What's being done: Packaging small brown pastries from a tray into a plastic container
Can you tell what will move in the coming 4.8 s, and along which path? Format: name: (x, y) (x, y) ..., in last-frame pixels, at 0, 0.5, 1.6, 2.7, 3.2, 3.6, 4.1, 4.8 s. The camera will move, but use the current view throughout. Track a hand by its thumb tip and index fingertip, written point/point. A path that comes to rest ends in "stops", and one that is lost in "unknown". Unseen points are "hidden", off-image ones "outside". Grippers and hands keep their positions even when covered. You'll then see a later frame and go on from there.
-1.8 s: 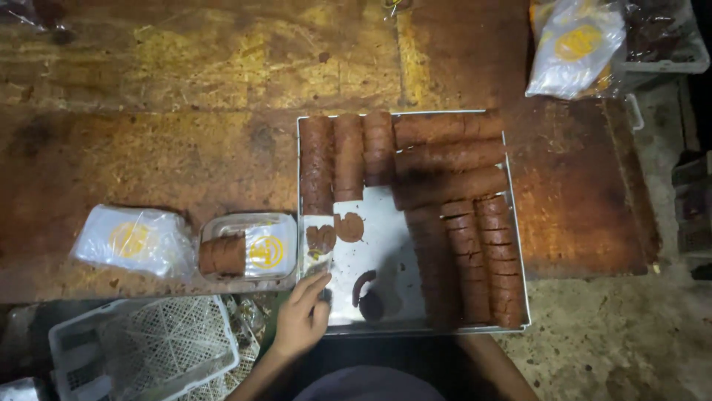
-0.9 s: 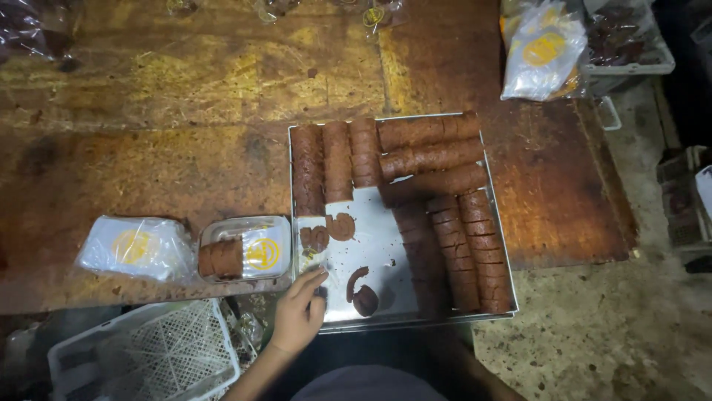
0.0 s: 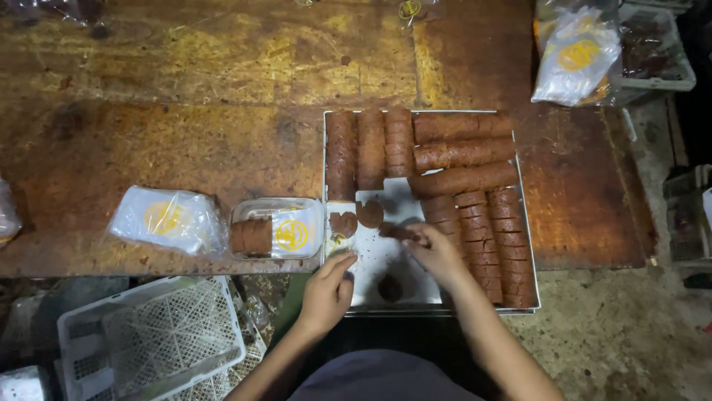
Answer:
curved brown pastry strip: (398, 233) (423, 240) (380, 272) hidden hidden hidden hidden hidden
dark round pastry slice: (389, 288) (389, 288) (394, 272) (394, 266) (384, 269) (377, 281) hidden hidden
clear bag with yellow logo: (362, 245) (361, 245) (351, 242) (351, 242) (362, 242) (372, 241) (387, 253) hidden
left hand: (341, 281)/(355, 257) (341, 279)/(353, 259) (342, 277)/(354, 258) (342, 280)/(353, 259) (370, 288)/(380, 255) (371, 287)/(381, 254) (395, 303)/(413, 264) (304, 256)/(305, 248)
right hand: (404, 242)/(402, 234) (427, 238)/(427, 231) (387, 284)/(384, 260) (398, 281)/(389, 250) (385, 283)/(387, 252) (385, 290)/(366, 266) (394, 277)/(386, 273) (375, 206)/(375, 195)

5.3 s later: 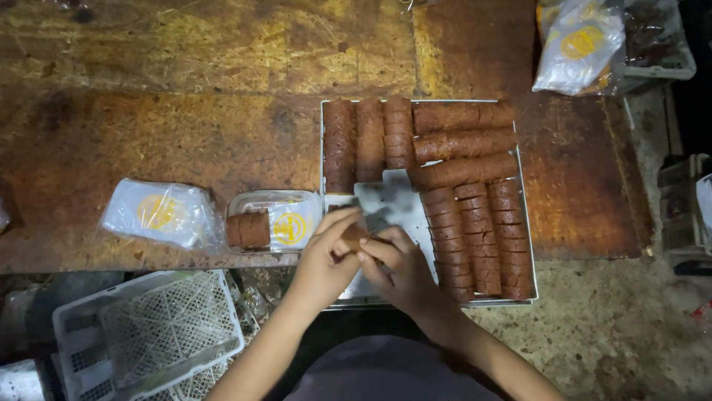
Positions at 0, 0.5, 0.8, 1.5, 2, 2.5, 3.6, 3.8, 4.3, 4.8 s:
notched brown pastry slice: (341, 218) (341, 218) (339, 219) (361, 238) hidden hidden hidden hidden hidden hidden
round brown pastry slice: hidden hidden hidden hidden hidden hidden (331, 215) (343, 225) hidden hidden
clear bag with yellow logo: (367, 214) (397, 146) hidden hidden hidden hidden hidden hidden hidden hidden
clear bag with yellow logo: (291, 227) (295, 226) (292, 221) (334, 207) hidden hidden hidden hidden hidden hidden
clear bag with yellow logo: hidden hidden hidden (290, 224) (289, 216) (326, 200) hidden hidden hidden hidden
left hand: (357, 256)/(364, 221) (329, 243)/(331, 233) (312, 242)/(314, 238) (353, 249)/(362, 223) (315, 238)/(314, 241) (326, 238)/(338, 209) (321, 236)/(327, 210) (331, 232)/(340, 201) (312, 245)/(311, 239) (309, 237)/(319, 218)
right hand: (360, 254)/(359, 240) (388, 206)/(390, 179) (341, 231)/(356, 212) (360, 250)/(357, 229) (356, 187)/(356, 173) (338, 239)/(332, 227) (342, 225)/(348, 214) (345, 232)/(332, 220) (371, 195)/(364, 163) (372, 201)/(378, 184)

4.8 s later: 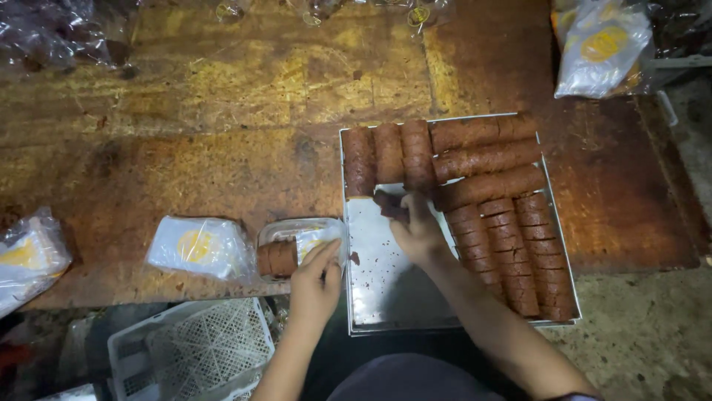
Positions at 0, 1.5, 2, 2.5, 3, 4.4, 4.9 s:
round brown pastry slice: hidden (394, 277) (391, 301) (401, 290) (390, 275) hidden hidden
round brown pastry slice: hidden hidden hidden hidden hidden (372, 285) (395, 280)
clear bag with yellow logo: hidden (314, 254) (314, 250) (316, 251) (369, 243) hidden hidden
left hand: (333, 267)/(342, 248) (329, 277)/(331, 261) (330, 269)/(329, 270) (336, 281)/(342, 274) (376, 288)/(389, 254) (315, 280)/(329, 261) (375, 290)/(391, 258)
right hand: (394, 227)/(399, 209) (417, 226)/(422, 188) (386, 301)/(386, 281) (402, 297)/(403, 279) (397, 291)/(392, 276) (369, 302)/(371, 290) (396, 295)/(386, 278)

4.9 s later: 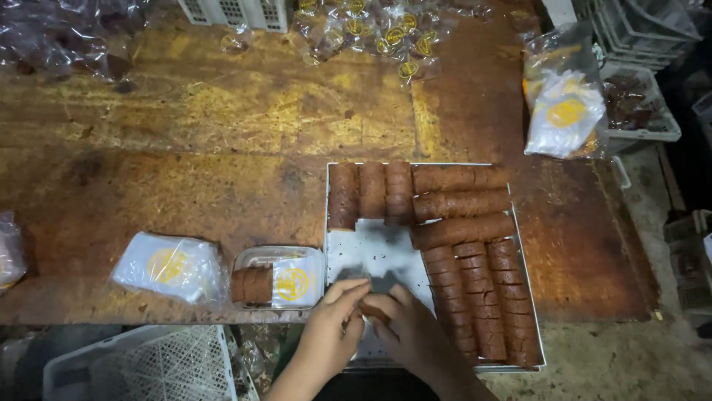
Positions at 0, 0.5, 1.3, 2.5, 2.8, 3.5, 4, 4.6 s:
round brown pastry slice: hidden hidden hidden (327, 279) (343, 272) hidden hidden hidden
round brown pastry slice: hidden hidden hidden hidden hidden (340, 232) (362, 280) hidden
left hand: (352, 318)/(370, 287) (316, 299)/(314, 283) (325, 296)/(338, 269) (324, 293)/(333, 268) (343, 309)/(357, 272) (297, 297)/(309, 285) (347, 296)/(360, 260) (312, 290)/(312, 291)
right hand: (373, 324)/(364, 307) (417, 235)/(429, 204) (346, 297)/(339, 291) (339, 298)/(337, 292) (354, 291)/(360, 260) (345, 244)/(348, 229) (360, 296)/(358, 269) (371, 234)/(373, 212)

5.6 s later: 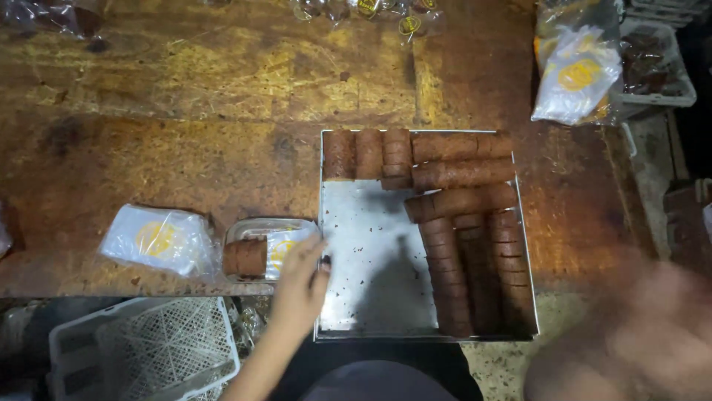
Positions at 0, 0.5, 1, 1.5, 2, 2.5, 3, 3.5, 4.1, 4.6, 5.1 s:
round brown pastry slice: hidden hidden hidden hidden (400, 224) (398, 216) (345, 252) hidden hidden hidden hidden
clear bag with yellow logo: (288, 250) (289, 239) (288, 241) (293, 244) (347, 228) hidden hidden hidden hidden hidden hidden
clear bag with yellow logo: hidden hidden hidden hidden (288, 251) (293, 243) (341, 228) (379, 97) hidden hidden hidden
left hand: (324, 269)/(327, 239) (307, 251)/(307, 248) (310, 263)/(303, 255) (304, 262)/(304, 251) (344, 262)/(355, 230) (308, 267)/(311, 259) (328, 266)/(340, 233) (315, 264)/(326, 256) (323, 254)/(334, 237) (341, 263)/(355, 237) (362, 272)/(379, 240)

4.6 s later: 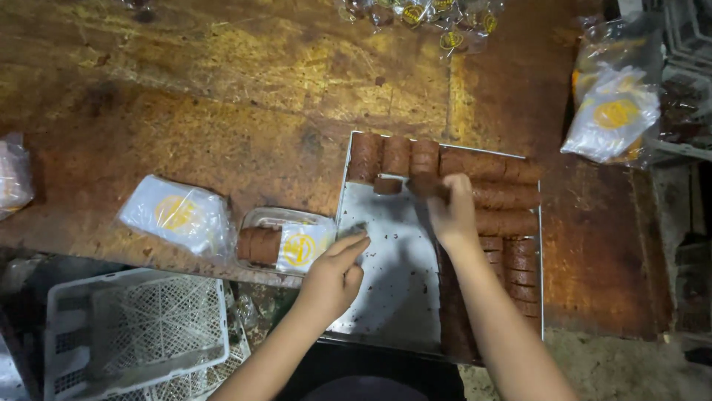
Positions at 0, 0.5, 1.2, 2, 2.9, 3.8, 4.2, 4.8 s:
round brown pastry slice: hidden hidden hidden hidden hidden hidden (421, 177) (392, 266)
clear bag with yellow logo: hidden hidden hidden hidden (307, 246) (305, 240) (304, 235) (364, 235)
left hand: (354, 265)/(372, 242) (374, 278)/(397, 248) (315, 256)/(321, 250) (333, 266)/(341, 262) (354, 274)/(371, 242) (321, 260)/(315, 268) (309, 266)/(318, 260) (343, 282)/(365, 250)
right hand: (429, 203)/(436, 190) (390, 273)/(392, 249) (394, 276)/(394, 255) (454, 234)/(480, 196) (374, 273)/(370, 258) (423, 180)/(425, 119) (415, 199)/(415, 161) (386, 277)/(401, 255)

